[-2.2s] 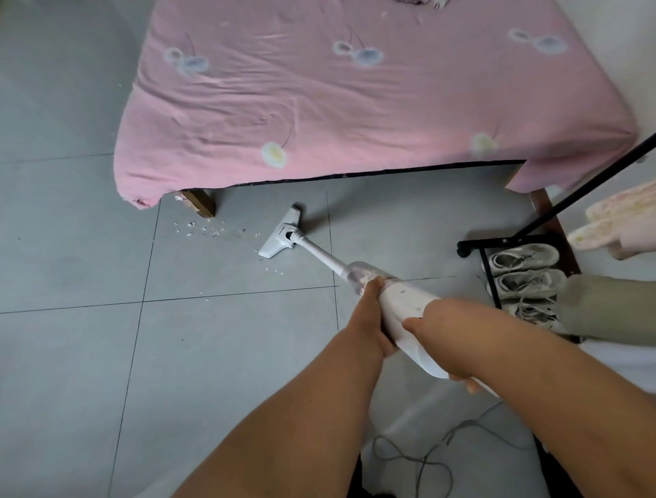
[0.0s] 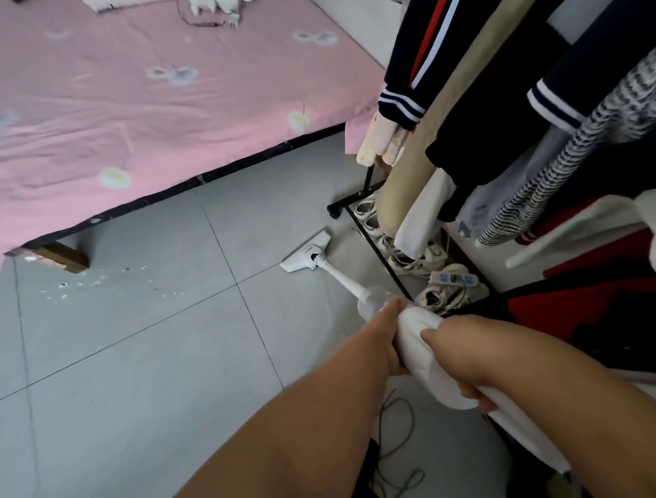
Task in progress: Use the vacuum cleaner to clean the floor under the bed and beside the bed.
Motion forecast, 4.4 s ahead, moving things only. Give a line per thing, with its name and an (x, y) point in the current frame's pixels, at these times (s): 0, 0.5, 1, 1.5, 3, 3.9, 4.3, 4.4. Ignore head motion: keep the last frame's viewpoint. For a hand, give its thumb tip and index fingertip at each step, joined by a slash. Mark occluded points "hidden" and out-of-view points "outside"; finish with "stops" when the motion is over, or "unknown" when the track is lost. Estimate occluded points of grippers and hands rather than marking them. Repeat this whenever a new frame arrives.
white stick vacuum cleaner: (408, 324) (363, 299) (361, 300) (328, 290) (224, 281) (165, 248) (146, 227) (143, 220)
left hand: (412, 298)/(418, 327) (357, 275)/(372, 302) (356, 277)/(374, 300) (330, 271)/(341, 295) (229, 261)/(255, 276) (168, 237)/(203, 252) (146, 219)/(184, 232) (141, 213)/(180, 226)

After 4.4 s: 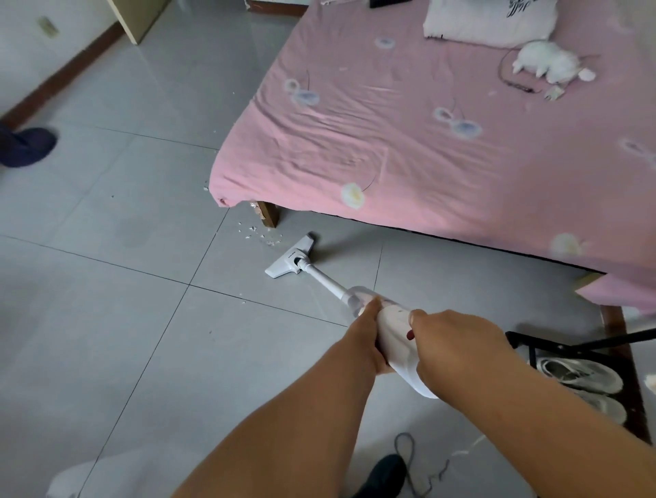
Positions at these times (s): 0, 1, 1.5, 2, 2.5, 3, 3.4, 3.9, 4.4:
white stick vacuum cleaner: (388, 318) (334, 258) (323, 269) (371, 361) (388, 474) (296, 458) (259, 450) (222, 457) outside
left hand: (383, 295)/(403, 326) (339, 248)/(352, 273) (330, 258)/(341, 284) (371, 330)/(389, 359) (384, 415)/(403, 448) (305, 400)/(332, 436) (276, 396)/(299, 424) (260, 400)/(279, 427) (288, 435)/(309, 464)
right hand: (425, 338)/(412, 316) (357, 264)/(351, 248) (346, 272)/(337, 259) (412, 393)/(394, 368) outside outside/(268, 483) outside/(229, 454) outside outside

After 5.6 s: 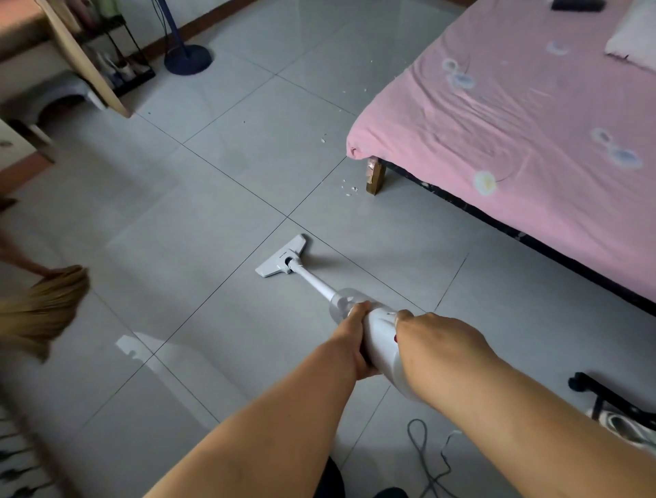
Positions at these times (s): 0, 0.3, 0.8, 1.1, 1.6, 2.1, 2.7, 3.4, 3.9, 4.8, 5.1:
white stick vacuum cleaner: (375, 323) (369, 293) (377, 251) (383, 230) (326, 173) (288, 183) (271, 138) (260, 116) (260, 123) (242, 111) (231, 99)
left hand: (379, 301)/(386, 333) (377, 280)/(381, 308) (387, 244)/(387, 274) (392, 213)/(390, 240) (343, 181)/(339, 203) (309, 190)/(302, 215) (293, 149)/(286, 170) (280, 124)/(274, 145) (276, 123)/(274, 147) (258, 117)/(258, 138) (245, 102)/(247, 123)
right hand: (401, 328)/(398, 331) (409, 310)/(396, 290) (406, 266)/(403, 249) unknown

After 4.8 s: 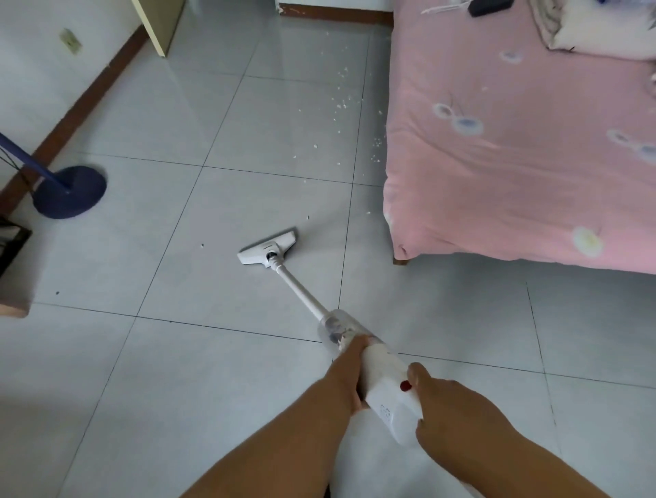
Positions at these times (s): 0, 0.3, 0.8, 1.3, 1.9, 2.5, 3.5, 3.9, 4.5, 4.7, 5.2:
white stick vacuum cleaner: (374, 355) (332, 335) (272, 312) (312, 352) (294, 367) (337, 256) (270, 204) (204, 266) (201, 281) (232, 254) (294, 182)
left hand: (378, 336)/(384, 358) (336, 315)/(344, 336) (278, 293)/(289, 312) (313, 329)/(331, 345) (293, 343)/(313, 363) (342, 242)/(354, 270) (292, 210)/(292, 232) (238, 270)/(239, 291) (235, 288)/(228, 307) (262, 264)/(253, 281) (317, 191)/(308, 211)
right hand: (420, 408)/(401, 369) (366, 382)/(352, 342) (302, 339)/(290, 312) (358, 378)/(335, 346) (342, 392)/(324, 367) (352, 271)/(359, 260) (254, 215)/(264, 206) (157, 295)/(167, 289) (149, 309)/(167, 310) (189, 273)/(206, 277) (272, 184)/(279, 181)

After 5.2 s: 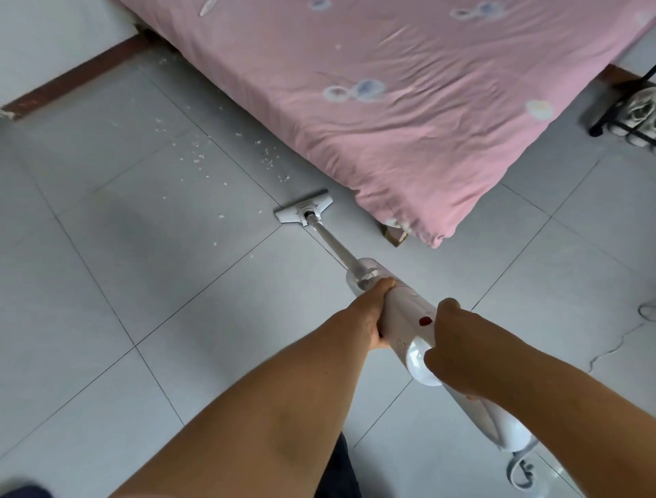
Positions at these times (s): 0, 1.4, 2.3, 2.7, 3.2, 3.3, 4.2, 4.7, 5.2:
white stick vacuum cleaner: (395, 300) (266, 132) (258, 217) (232, 183) (188, 138) (189, 139) (189, 113) (196, 115) (205, 122)
left hand: (400, 280)/(399, 302) (278, 134)/(281, 151) (275, 206)/(277, 231) (249, 174)/(255, 202) (207, 134)/(215, 159) (208, 135)/(216, 161) (200, 109)/(209, 135) (205, 110)/(211, 127) (211, 114)/(216, 125)
right hand: (439, 339)/(445, 329) (276, 133)/(276, 120) (258, 239)/(263, 233) (220, 199)/(229, 190) (171, 144)/(179, 134) (172, 146)/(181, 138) (178, 124)/(180, 110) (195, 130)/(193, 119) (209, 139)/(210, 129)

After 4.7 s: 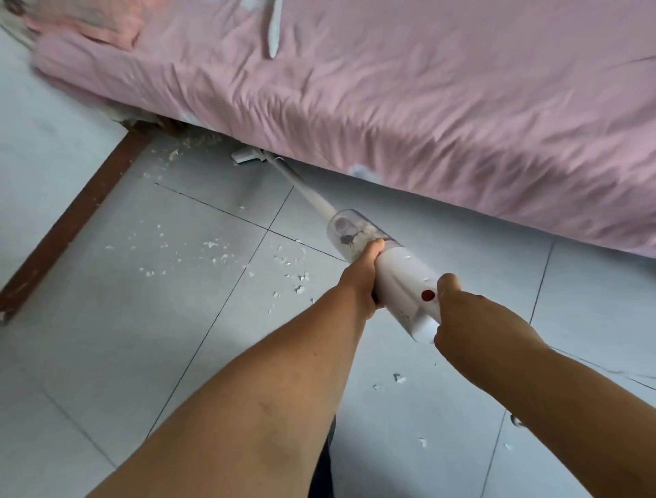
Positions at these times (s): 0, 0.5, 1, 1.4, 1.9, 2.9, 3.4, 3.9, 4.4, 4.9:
white stick vacuum cleaner: (390, 262) (353, 247) (327, 241) (313, 226) (299, 214) (300, 212) (306, 212) (289, 203) (321, 232) (364, 258)
left hand: (387, 237)/(388, 259) (354, 226)/(354, 237) (327, 219)/(330, 232) (315, 206)/(318, 218) (302, 192)/(307, 207) (303, 189)/(308, 206) (309, 191)/(314, 205) (291, 182)/(297, 197) (322, 209)/(326, 222) (365, 232)/(370, 243)
right hand: (457, 321)/(446, 297) (395, 286)/(391, 264) (363, 276)/(362, 257) (346, 258)/(346, 242) (329, 243)/(327, 231) (320, 240)/(322, 233) (328, 243)/(324, 232) (305, 231)/(311, 220) (341, 266)/(344, 253) (393, 301)/(399, 284)

